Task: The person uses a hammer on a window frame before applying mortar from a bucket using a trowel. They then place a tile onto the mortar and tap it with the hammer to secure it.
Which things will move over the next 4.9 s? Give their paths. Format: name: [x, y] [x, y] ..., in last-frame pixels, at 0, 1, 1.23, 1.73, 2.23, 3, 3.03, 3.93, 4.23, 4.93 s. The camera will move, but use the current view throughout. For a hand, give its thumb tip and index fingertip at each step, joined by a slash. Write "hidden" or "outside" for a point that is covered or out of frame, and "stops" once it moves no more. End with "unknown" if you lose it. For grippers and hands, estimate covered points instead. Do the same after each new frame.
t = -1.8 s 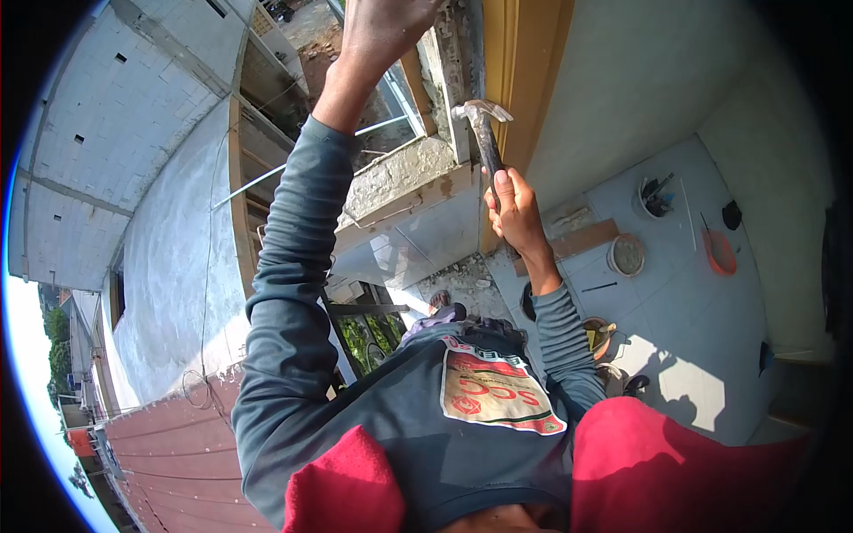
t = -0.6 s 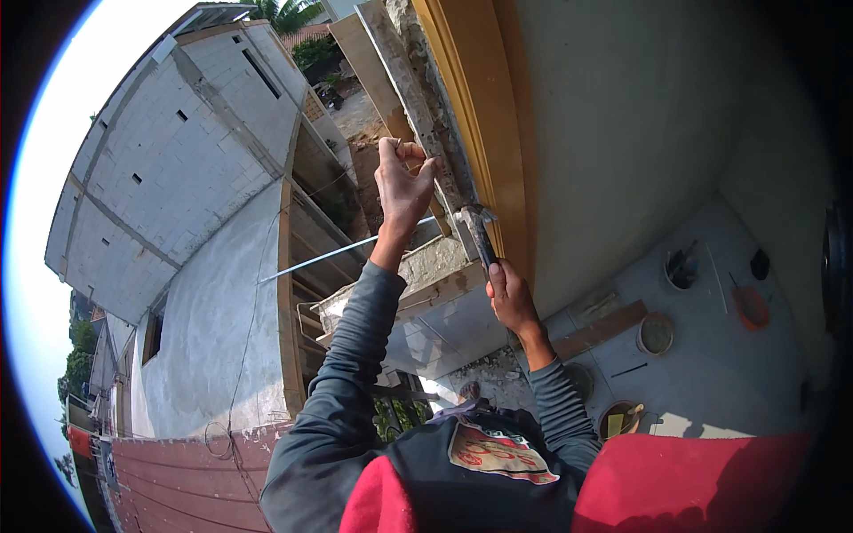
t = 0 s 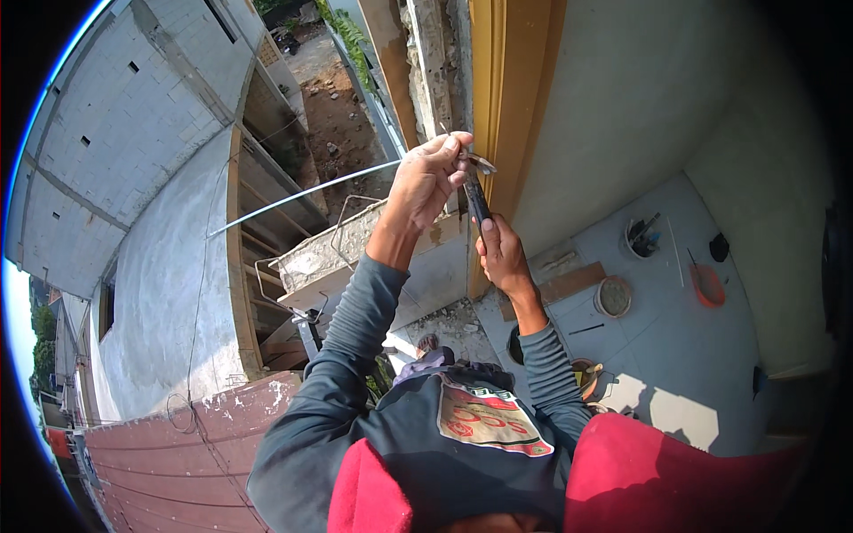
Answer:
claw hammer: [476, 195] [476, 196] [476, 196] [513, 219] [498, 171] [523, 220] [522, 227] [518, 202] [536, 224] [514, 202]
small metal nail: [445, 131] [465, 122] [467, 122] [465, 118] [465, 115] [464, 115] [463, 116] [460, 116] stops
left hand: [452, 137]/[468, 139] [452, 114]/[462, 109] [454, 110]/[462, 107] [452, 108]/[459, 105] [453, 111]/[459, 106] [452, 107]/[458, 104] stops
right hand: [486, 220]/[480, 236] [486, 219]/[481, 237] [485, 221]/[481, 239] [505, 246]/[497, 250] [491, 204]/[487, 209] [483, 219]/[492, 220] [482, 216]/[491, 217] [486, 210]/[489, 210] [493, 218]/[492, 215] [494, 202]/[490, 205]

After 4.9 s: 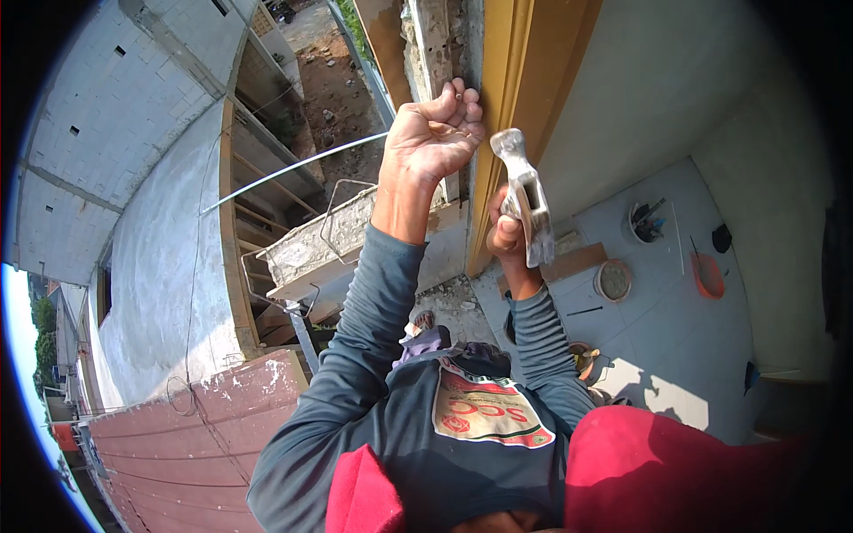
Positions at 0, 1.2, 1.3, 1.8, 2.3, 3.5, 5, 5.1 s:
claw hammer: [521, 197] [531, 181] [538, 194] [553, 226] [544, 324] [568, 419] hidden hidden
grey mortar bucket: [510, 326] [510, 326] [510, 326] [510, 326] [510, 326] [510, 326] [469, 324] [464, 314]
trowel with wooden handle: hidden hidden hidden hidden hidden [521, 348] [502, 325] [496, 315]
left hand: [449, 90]/[454, 83] [453, 114]/[448, 119] [454, 116]/[420, 103] [440, 117]/[421, 97] [396, 171]/[385, 146] [458, 356]/[453, 348] [443, 346]/[430, 317] [434, 340]/[423, 310]
right hand: [498, 198]/[493, 198] [501, 213]/[500, 198] [499, 218]/[501, 193] [530, 245]/[522, 249] [542, 337]/[533, 355] [567, 421]/[565, 423] [498, 356]/[514, 332] [493, 352]/[506, 331]

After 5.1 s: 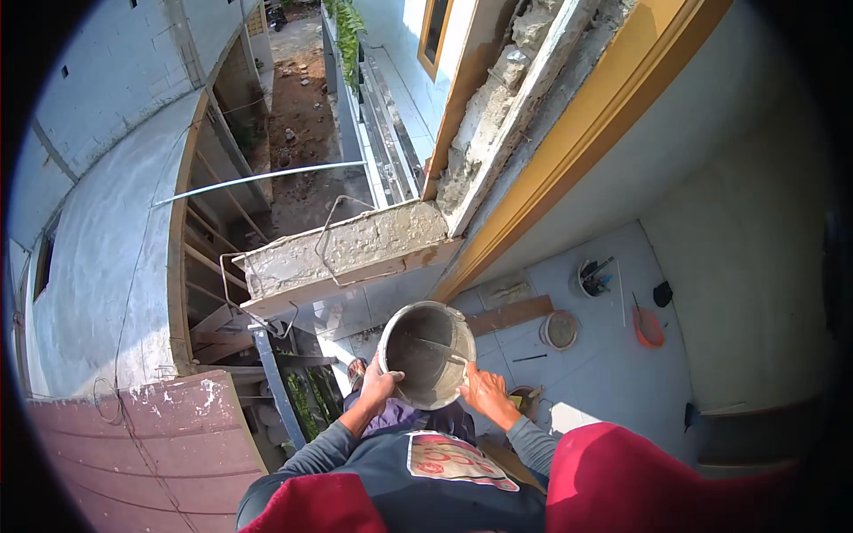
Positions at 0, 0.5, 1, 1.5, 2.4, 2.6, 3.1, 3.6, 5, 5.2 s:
trowel with wooden handle: [453, 357] [467, 361] [458, 278] [471, 257] [479, 250] [474, 317] [445, 352] [441, 355] [448, 363] [458, 362]
left hand: [401, 378]/[387, 348] [384, 372]/[380, 340] [390, 373]/[388, 341] [389, 376]/[389, 345] [388, 369]/[388, 338] [387, 365]/[387, 335] [391, 364]/[390, 337] [403, 373]/[395, 347] [386, 381]/[377, 349] [382, 377]/[374, 351]
right hand: [458, 391]/[471, 371] [451, 369]/[459, 373] [459, 268]/[445, 281] [479, 250]/[458, 264] [502, 249]/[474, 261] [483, 327]/[474, 332] [453, 374]/[455, 378] [466, 381]/[470, 383] stops

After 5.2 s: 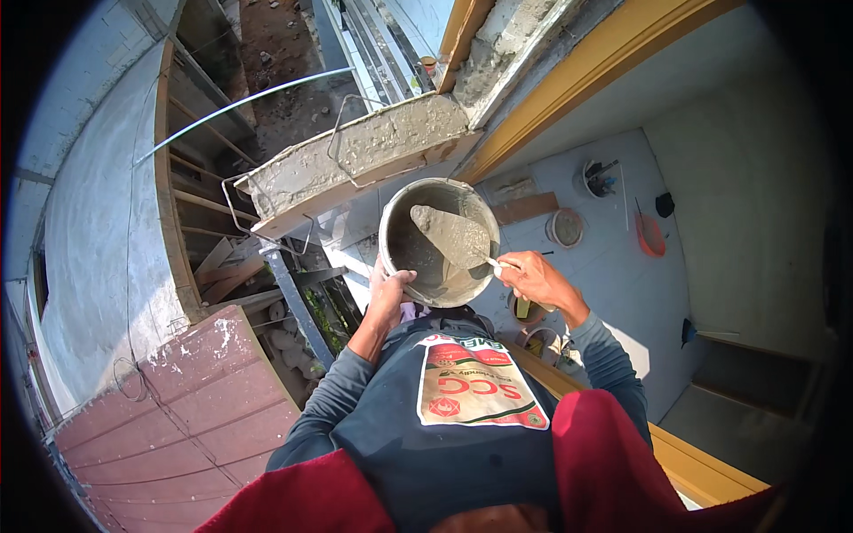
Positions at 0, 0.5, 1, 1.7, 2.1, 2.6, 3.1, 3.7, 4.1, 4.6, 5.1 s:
trowel with wooden handle: [482, 255] [465, 246] [517, 154] [474, 156] [480, 188] [480, 185] [508, 137] [499, 132] [492, 137] stops
left hand: [411, 273]/[399, 247] [400, 269]/[389, 240] [405, 272]/[394, 239] [405, 265]/[398, 232] [403, 263]/[398, 232] [398, 259]/[393, 228] [402, 262]/[397, 230] [406, 261]/[403, 229] stops
right hand: [500, 272]/[503, 278] [500, 252]/[491, 262] [560, 155]/[529, 170] [492, 161]/[482, 170] [503, 207]/[496, 209] [494, 206]/[494, 209] [490, 177]/[504, 166] [481, 167]/[490, 164] [480, 173]/[490, 176] stops

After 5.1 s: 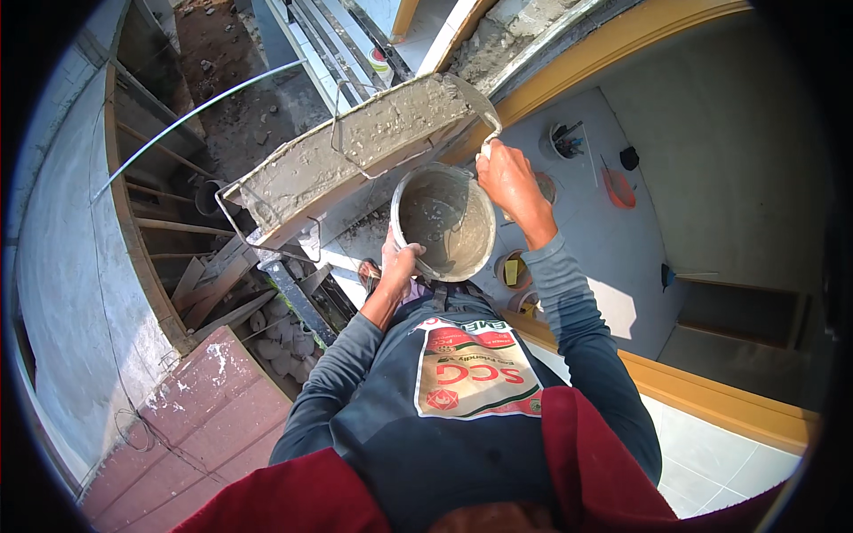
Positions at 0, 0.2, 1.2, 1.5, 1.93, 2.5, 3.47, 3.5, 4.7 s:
trowel with wooden handle: [489, 120] [489, 119] [469, 144] [449, 162] [463, 154] [472, 101] [441, 91] [441, 91] [427, 179]
right hand: [483, 157]/[493, 159] [482, 161]/[492, 158] [495, 144]/[477, 157] [472, 159]/[460, 177] [488, 150]/[473, 167] [483, 139]/[486, 123] [467, 121]/[466, 105] [469, 122]/[469, 107] [450, 178]/[444, 197]

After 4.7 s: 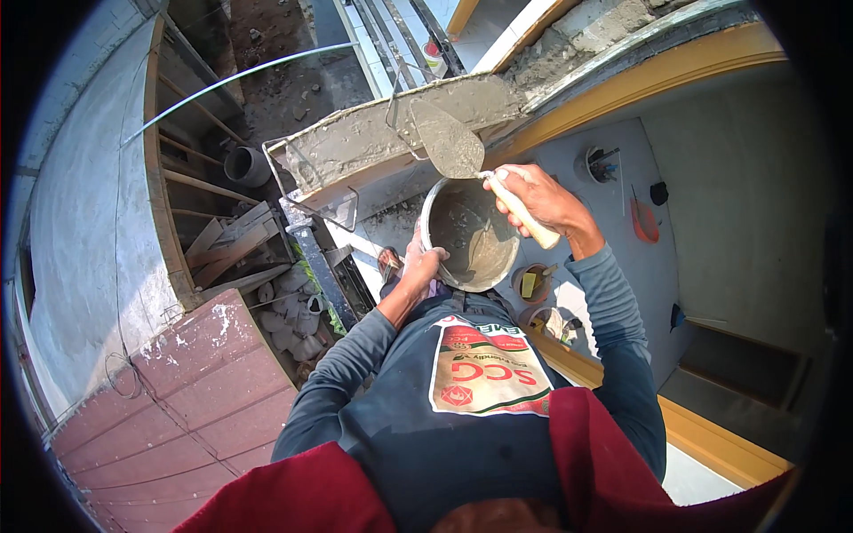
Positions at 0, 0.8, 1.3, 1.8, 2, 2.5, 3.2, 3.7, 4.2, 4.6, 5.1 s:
grey mortar bucket: [469, 232] [471, 223] [489, 219] [511, 226] [511, 230] [488, 226] [479, 224] [486, 224] stops
trowel with wooden handle: [475, 169] [544, 189] [492, 239] [514, 245] [518, 258] [528, 248] [536, 244] [511, 243] [508, 239] [504, 238] [514, 232]
left hand: [442, 254]/[429, 217] [443, 245]/[434, 210] [460, 243]/[453, 206] [488, 254]/[475, 221] [489, 261]/[473, 228] [463, 260]/[452, 232] [450, 252]/[439, 218] [457, 253]/[445, 220] stops
right hand: [498, 173]/[488, 191] [559, 228]/[556, 225] [507, 249]/[513, 251] [527, 253]/[533, 260] [531, 262]/[535, 276] [547, 254]/[547, 270] [563, 257]/[553, 269] [533, 260]/[524, 267] [530, 255]/[520, 261] [519, 253]/[515, 261] [536, 248]/[528, 256]

